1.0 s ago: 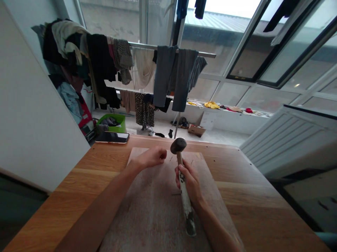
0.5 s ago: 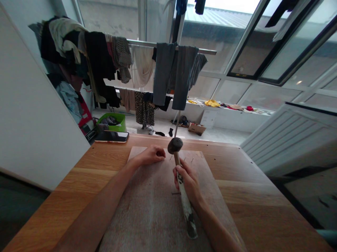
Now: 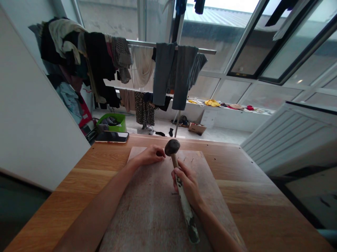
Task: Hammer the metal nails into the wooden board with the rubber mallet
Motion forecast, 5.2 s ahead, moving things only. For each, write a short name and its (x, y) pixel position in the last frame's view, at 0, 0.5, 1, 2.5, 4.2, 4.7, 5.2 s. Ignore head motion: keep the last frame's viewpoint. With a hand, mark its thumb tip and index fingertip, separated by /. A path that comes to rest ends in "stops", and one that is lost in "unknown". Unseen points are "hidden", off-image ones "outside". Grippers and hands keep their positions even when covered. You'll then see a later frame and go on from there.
rubber mallet with black head: (179, 182) (178, 183) (178, 184) (192, 185) (183, 180) (178, 180) (196, 188)
small metal nail: (165, 157) hidden hidden (164, 167) (159, 158) (158, 158) hidden
left hand: (163, 159)/(166, 159) (163, 159)/(167, 159) (162, 159)/(166, 159) (161, 173)/(160, 172) (157, 159)/(158, 160) (156, 160)/(158, 160) (159, 162)/(159, 155)
right hand: (174, 168)/(170, 163) (173, 169)/(169, 166) (172, 170)/(169, 163) (189, 162)/(187, 162) (171, 163)/(170, 169) (166, 161)/(165, 166) (183, 172)/(182, 178)

